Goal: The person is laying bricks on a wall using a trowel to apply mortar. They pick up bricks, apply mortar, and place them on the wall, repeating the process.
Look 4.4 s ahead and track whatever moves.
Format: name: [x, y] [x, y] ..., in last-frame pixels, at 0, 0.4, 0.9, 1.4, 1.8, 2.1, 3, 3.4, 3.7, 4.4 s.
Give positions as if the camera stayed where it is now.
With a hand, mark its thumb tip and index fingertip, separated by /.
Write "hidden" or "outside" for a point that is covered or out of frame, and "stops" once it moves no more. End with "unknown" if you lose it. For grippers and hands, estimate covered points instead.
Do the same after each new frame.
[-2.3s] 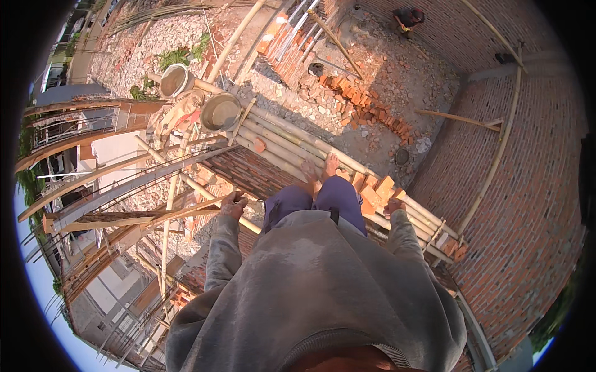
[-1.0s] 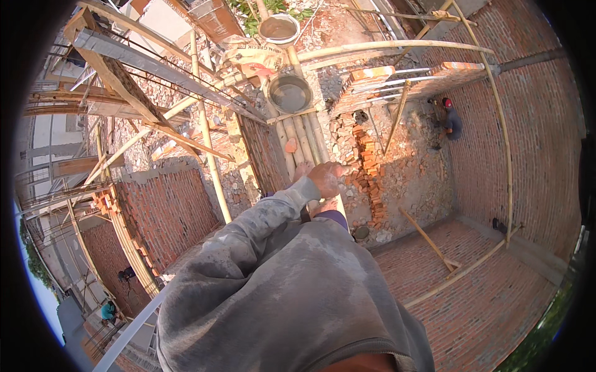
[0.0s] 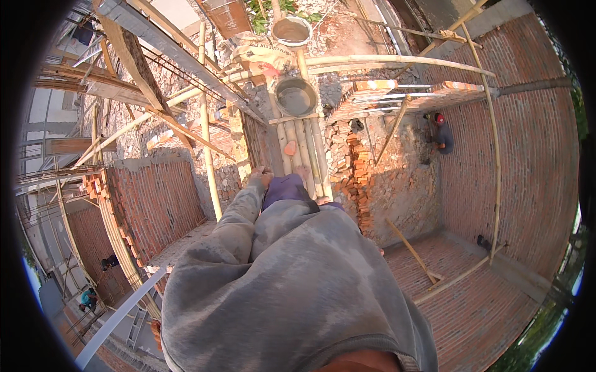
left hand: [273, 176]/[271, 173] [262, 195]/[261, 192] [277, 166]/[277, 160] [278, 160]/[278, 154] [265, 155]/[266, 150] [273, 152]/[274, 147] [319, 194]/[320, 191] [327, 206]/[327, 204] [328, 202]/[327, 201] [335, 201]/[333, 200]
right hand: [367, 245]/[366, 243] [342, 265]/[345, 265] [332, 259]/[335, 258] [319, 265]/[325, 261] [333, 251]/[331, 253] [326, 244]/[328, 246] [318, 252]/[319, 251] [339, 237]/[337, 237] [343, 228]/[342, 228] [341, 222]/[340, 223]

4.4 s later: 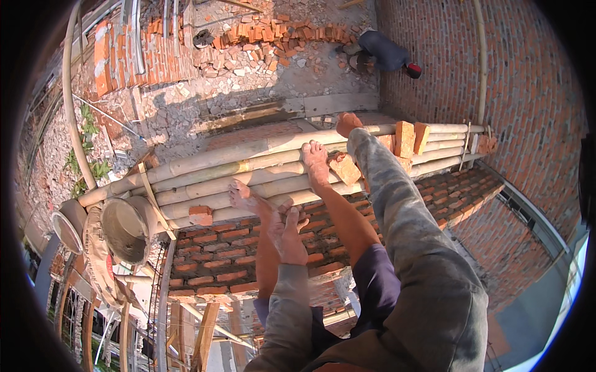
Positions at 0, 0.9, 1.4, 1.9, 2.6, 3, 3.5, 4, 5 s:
mortar bucket with wire handle: [358, 61] [358, 61] [358, 61] [358, 61] [358, 61] [284, 111] [261, 113] [256, 93] [204, 230]
left hand: [292, 208]/[290, 201] [289, 210]/[289, 202] [271, 217]/[269, 208] [256, 236]/[252, 222] [181, 266]/[175, 260] [193, 257]/[182, 251] [243, 192]/[242, 192] [272, 278]/[261, 269] [208, 205]/[200, 214]
right hand: [339, 122]/[340, 122] [364, 119]/[365, 119] [354, 110]/[356, 112] [346, 109]/[347, 111] [319, 97]/[311, 91] [297, 108]/[294, 105] [274, 124]/[274, 121] [268, 106]/[271, 100] [220, 275]/[234, 271]

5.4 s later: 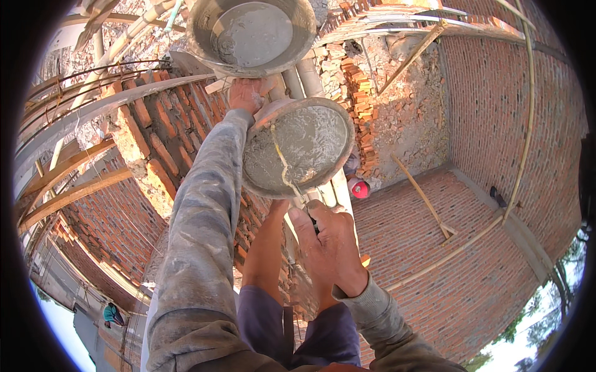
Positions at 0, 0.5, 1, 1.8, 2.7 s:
mortar bucket with wire handle: [298, 147] [291, 129] [293, 131] [308, 131] [308, 131]
left hand: [261, 96]/[258, 70] [232, 124]/[236, 117] [278, 166]/[278, 156] [291, 199]/[288, 193] [263, 202]/[269, 176]
right hand: [293, 212]/[307, 225] [261, 199]/[276, 203] [281, 194]/[302, 204] [302, 216]/[309, 196] [330, 286]/[331, 283]

